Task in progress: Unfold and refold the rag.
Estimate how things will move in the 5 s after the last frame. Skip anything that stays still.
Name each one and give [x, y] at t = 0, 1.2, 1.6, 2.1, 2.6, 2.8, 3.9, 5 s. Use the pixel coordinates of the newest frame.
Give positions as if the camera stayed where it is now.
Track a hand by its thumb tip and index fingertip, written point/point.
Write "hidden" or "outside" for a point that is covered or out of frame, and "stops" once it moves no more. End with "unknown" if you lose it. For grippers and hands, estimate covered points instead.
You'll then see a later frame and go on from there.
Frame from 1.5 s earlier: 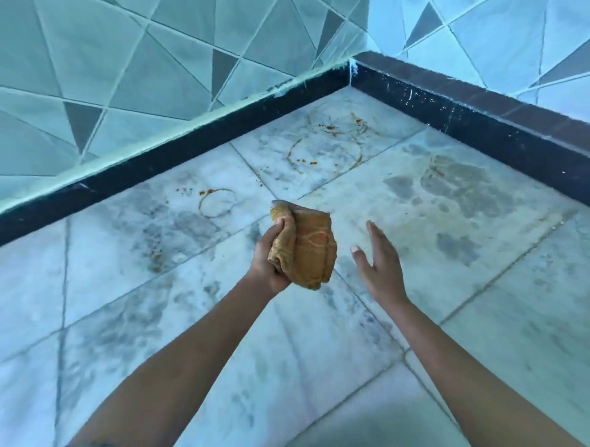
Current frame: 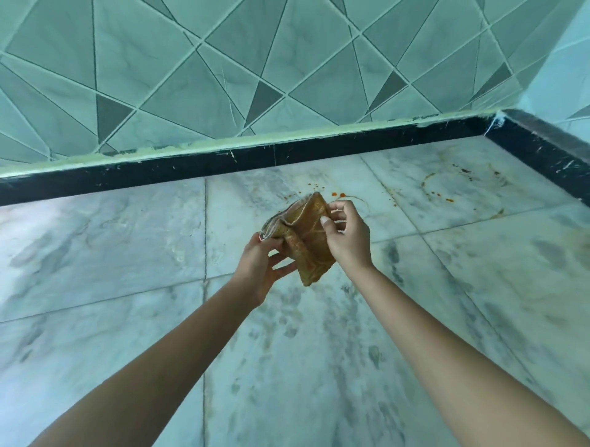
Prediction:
orange-brown patterned rag: [304, 237] [317, 208] [330, 234] [341, 237] [306, 250] [309, 240] [304, 236] [250, 272]
left hand: [282, 243]/[285, 232] [309, 224]/[285, 186] [337, 192]/[328, 183] [329, 247]/[323, 223] [307, 211]/[310, 207] [300, 201]/[301, 191] [256, 199]/[294, 203] [247, 266]/[252, 272]
right hand: [323, 215]/[327, 208] [337, 182]/[334, 174] [356, 163]/[356, 159] [350, 170]/[353, 172] [363, 224]/[339, 233] [359, 215]/[321, 234] [356, 184]/[314, 207] [315, 257]/[320, 245]

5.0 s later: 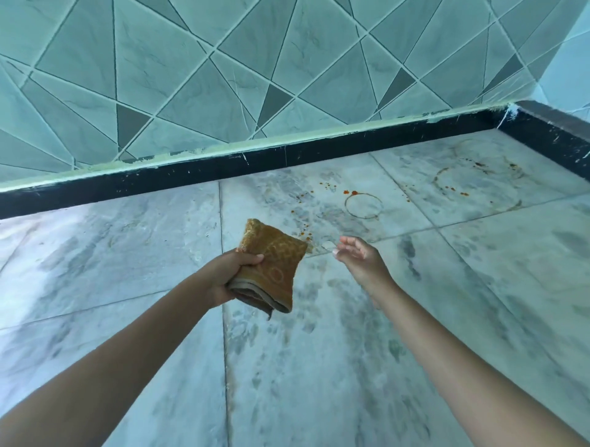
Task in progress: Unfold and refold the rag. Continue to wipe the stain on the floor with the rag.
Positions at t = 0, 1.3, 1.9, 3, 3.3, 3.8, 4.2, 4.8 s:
orange-brown patterned rag: [269, 265] [275, 192] [276, 189] [289, 181] [310, 186] [321, 187] [342, 184] [346, 193]
left hand: [266, 259]/[270, 265] [270, 190]/[269, 185] [295, 192]/[288, 185] [303, 181]/[299, 173] [323, 195]/[324, 184] [333, 196]/[335, 187] [357, 189]/[358, 182] [358, 204]/[362, 194]
right hand: [332, 249]/[336, 238] [339, 222]/[353, 213] [339, 219]/[355, 212] [340, 220]/[357, 213] [341, 221]/[357, 214] [340, 222]/[356, 215] [341, 217]/[358, 209] [384, 227]/[403, 223]

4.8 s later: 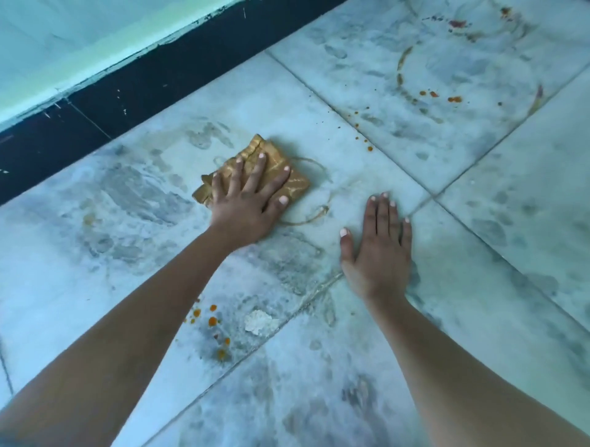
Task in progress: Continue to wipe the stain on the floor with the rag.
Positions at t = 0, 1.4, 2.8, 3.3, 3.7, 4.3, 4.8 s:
orange-brown patterned rag: [253, 176] [331, 118] [188, 203] [155, 197] [162, 235] [116, 286] [100, 412]
left hand: [285, 193]/[284, 164] [369, 129]/[363, 108] [220, 197]/[216, 173] [186, 194]/[181, 171] [193, 230]/[186, 206] [149, 272]/[137, 246] [140, 396]/[124, 359]
right hand: [347, 229]/[377, 201] [348, 229]/[384, 205] [286, 283]/[315, 250] [288, 279]/[318, 244] [267, 289]/[296, 248] [262, 293]/[291, 246] [266, 315]/[287, 265]

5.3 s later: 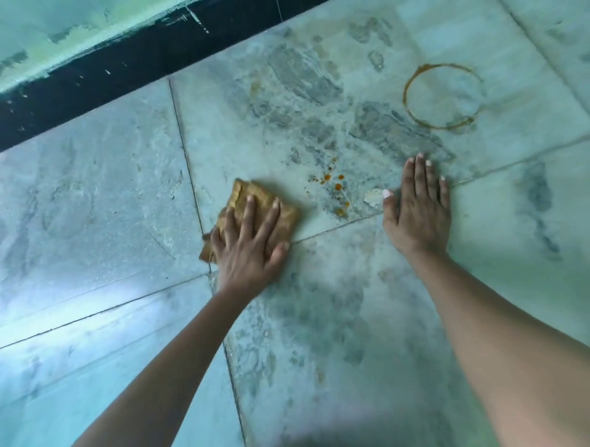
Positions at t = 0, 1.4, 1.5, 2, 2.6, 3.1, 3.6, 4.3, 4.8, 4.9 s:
orange-brown patterned rag: [251, 222] [304, 138] [336, 151] [312, 145] [323, 139] [299, 113] [287, 120] [355, 104] [367, 108] [409, 134]
left hand: [283, 241]/[274, 204] [334, 137]/[332, 114] [368, 152]/[368, 125] [346, 148]/[340, 120] [360, 146]/[353, 117] [330, 109]/[324, 87] [314, 118]/[310, 97] [387, 110]/[390, 85] [396, 118]/[401, 94] [433, 152]/[445, 126]
right hand: [389, 191]/[413, 160] [393, 188]/[422, 159] [396, 186]/[425, 159] [398, 186]/[430, 159] [397, 189]/[426, 162] [397, 188]/[425, 163] [398, 188]/[427, 162] [408, 189]/[438, 168] [515, 206]/[561, 183] [514, 207]/[561, 185]

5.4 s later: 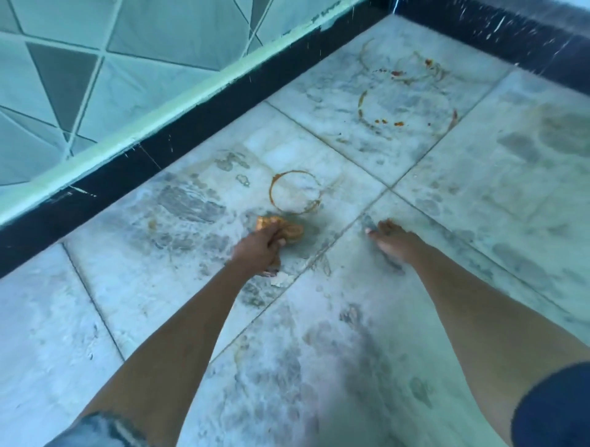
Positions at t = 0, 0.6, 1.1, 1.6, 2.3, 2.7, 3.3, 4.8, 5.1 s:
orange-brown patterned rag: [277, 237] [331, 159] [318, 114] [331, 132] [361, 106] [352, 121] [374, 113] [351, 117] [417, 121]
left hand: [280, 238]/[281, 223] [325, 136]/[327, 145] [329, 104]/[325, 93] [348, 140]/[349, 125] [383, 106]/[378, 96] [369, 128]/[370, 115] [392, 116]/[393, 106] [365, 122]/[367, 113] [435, 132]/[440, 122]
right hand: [367, 229]/[381, 221] [400, 178]/[417, 160] [390, 168]/[409, 157] [390, 171]/[409, 160] [389, 169]/[408, 159] [389, 170]/[414, 159] [390, 170]/[419, 162] stops

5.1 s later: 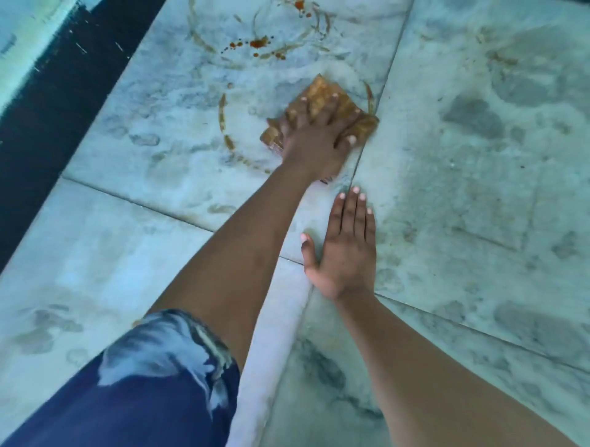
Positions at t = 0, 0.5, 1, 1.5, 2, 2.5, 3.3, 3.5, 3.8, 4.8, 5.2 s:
orange-brown patterned rag: [319, 123] [239, 160] [238, 159] [197, 62] [211, 45] [214, 46] [274, 7] [281, 31] outside [285, 25] [283, 31]
left hand: [352, 136]/[353, 112] [275, 171]/[267, 142] [269, 166]/[264, 141] [221, 44]/[208, 33] [238, 31]/[229, 18] [237, 42]/[229, 23] outside [292, 33]/[294, 21] outside [307, 26]/[306, 10] [301, 36]/[303, 18]
right hand: [309, 231]/[347, 198] [310, 232]/[346, 199] [307, 133]/[330, 100] [306, 136]/[329, 103] [307, 135]/[329, 99] [307, 134]/[329, 98] [306, 135]/[329, 102] [307, 137]/[329, 109] stops

